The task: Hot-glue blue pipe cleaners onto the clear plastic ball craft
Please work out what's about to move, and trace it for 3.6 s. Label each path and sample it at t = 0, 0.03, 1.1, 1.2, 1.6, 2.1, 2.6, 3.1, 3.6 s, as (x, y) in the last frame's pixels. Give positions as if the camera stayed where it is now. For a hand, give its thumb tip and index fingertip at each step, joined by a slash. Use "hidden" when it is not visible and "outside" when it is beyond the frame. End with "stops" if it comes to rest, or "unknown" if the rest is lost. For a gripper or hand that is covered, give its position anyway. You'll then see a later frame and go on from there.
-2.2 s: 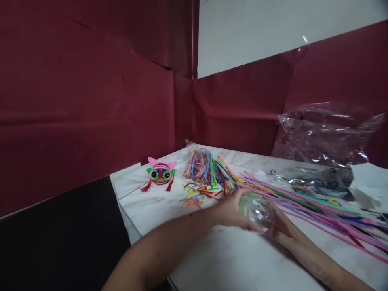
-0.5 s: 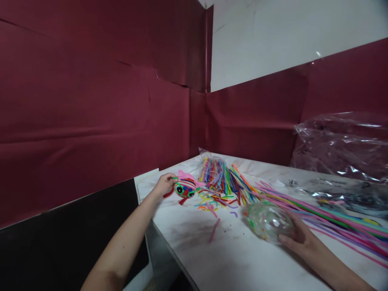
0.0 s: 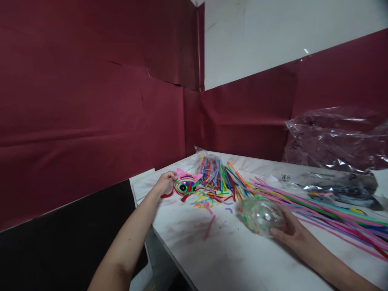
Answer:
pipe cleaner lion head with pink ears: (186, 185) (186, 185) (194, 183) (194, 184) (192, 180) (179, 176) (177, 173) stops
left hand: (176, 172)/(177, 175) (176, 172)/(178, 175) (183, 176)/(183, 175) (186, 182)/(183, 172) (190, 182)/(183, 170) (175, 173)/(169, 168) (177, 182)/(178, 170) (188, 182)/(188, 173) (275, 229)/(261, 194)

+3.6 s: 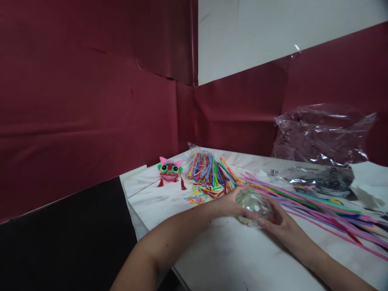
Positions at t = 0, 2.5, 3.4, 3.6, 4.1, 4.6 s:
clear plastic ball craft: (253, 207) (257, 207) (249, 198) (253, 204) (256, 208) (258, 211)
left hand: (261, 221)/(250, 188) (259, 220)/(249, 189) (253, 216)/(249, 186) (258, 225)/(249, 189) (260, 231)/(252, 190) (264, 236)/(255, 192)

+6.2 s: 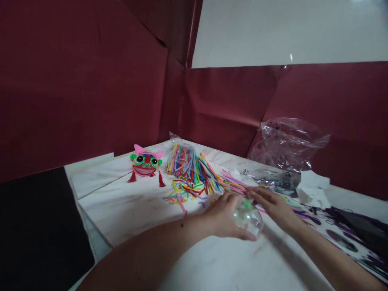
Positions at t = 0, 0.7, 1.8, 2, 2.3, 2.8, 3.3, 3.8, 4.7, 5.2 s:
clear plastic ball craft: (248, 217) (253, 231) (246, 222) (247, 223) (257, 239) (247, 226) (250, 230) (246, 228) (257, 235) (256, 235)
blue pipe cleaner: hidden hidden (224, 150) (262, 165) (301, 198) (295, 221) (297, 222) (313, 241) (325, 254) (321, 245)
left hand: (255, 242)/(244, 196) (255, 263)/(255, 207) (251, 251)/(247, 200) (250, 249)/(245, 200) (254, 268)/(257, 211) (247, 254)/(247, 205) (249, 258)/(252, 206) (239, 254)/(253, 211) (260, 268)/(264, 216) (260, 269)/(260, 215)
right hand: (247, 192)/(243, 192) (212, 167)/(212, 165) (227, 154)/(225, 156) (264, 161)/(263, 162) (293, 203)/(284, 202) (274, 211)/(263, 215) (280, 214)/(280, 225) (273, 219)/(269, 226) (265, 215)/(261, 218) (266, 218)/(261, 219)

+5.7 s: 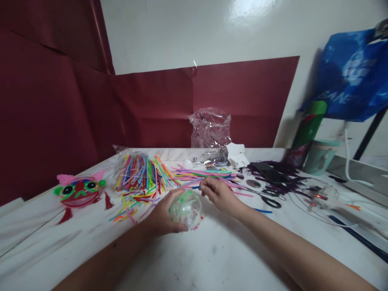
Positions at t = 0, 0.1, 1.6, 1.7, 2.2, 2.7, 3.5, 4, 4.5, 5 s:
clear plastic ball craft: (186, 209) (186, 209) (182, 200) (182, 202) (182, 200) (182, 199) (182, 202) stops
blue pipe cleaner: (230, 201) (231, 203) (199, 193) (192, 199) (194, 199) (197, 196) (231, 217) stops
left hand: (188, 231)/(185, 190) (188, 229)/(184, 189) (186, 218)/(177, 185) (187, 218)/(179, 186) (187, 218)/(177, 184) (186, 215)/(175, 184) (185, 220)/(178, 184) stops
right hand: (202, 185)/(204, 192) (200, 189)/(202, 196) (195, 192)/(197, 197) (193, 198)/(194, 203) (195, 197)/(197, 201) (195, 196)/(198, 201) (192, 203)/(193, 208) (192, 203)/(193, 208) (192, 203)/(193, 208) (191, 205)/(190, 209)

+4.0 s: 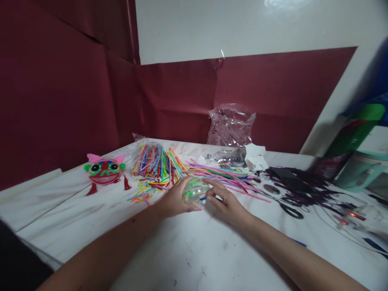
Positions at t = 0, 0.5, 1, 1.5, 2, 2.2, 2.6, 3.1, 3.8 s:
blue pipe cleaner: (249, 217) (248, 217) (248, 216) (250, 216) (253, 218) (254, 216) (261, 205) (258, 212) (266, 194)
left hand: (198, 211)/(194, 177) (198, 211)/(193, 177) (198, 211)/(195, 177) (197, 214)/(199, 180) (197, 217)/(202, 184) (197, 217)/(202, 184) (198, 209)/(193, 176) stops
right hand: (207, 196)/(207, 201) (207, 196)/(207, 201) (206, 198)/(204, 202) (208, 193)/(207, 199) (206, 196)/(209, 198) (206, 195)/(207, 198) (217, 184)/(216, 187) (212, 188)/(210, 192) (220, 185)/(219, 189)

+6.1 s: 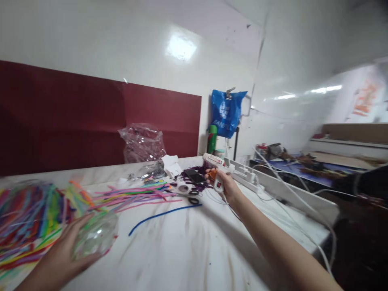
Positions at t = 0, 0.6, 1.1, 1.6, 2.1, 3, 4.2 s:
clear plastic ball craft: (96, 235) (105, 236) (107, 235) stops
white hot glue gun: (217, 167) (147, 236) (160, 187) (147, 242) (145, 245) hidden (146, 246)
left hand: (101, 241)/(94, 215) (113, 249)/(97, 217) (112, 255)/(99, 218) (114, 255)/(99, 219) stops
right hand: (214, 168)/(211, 171) (138, 249)/(139, 248) (154, 199)/(154, 197) (140, 261)/(140, 258) (136, 266)/(137, 264) unknown

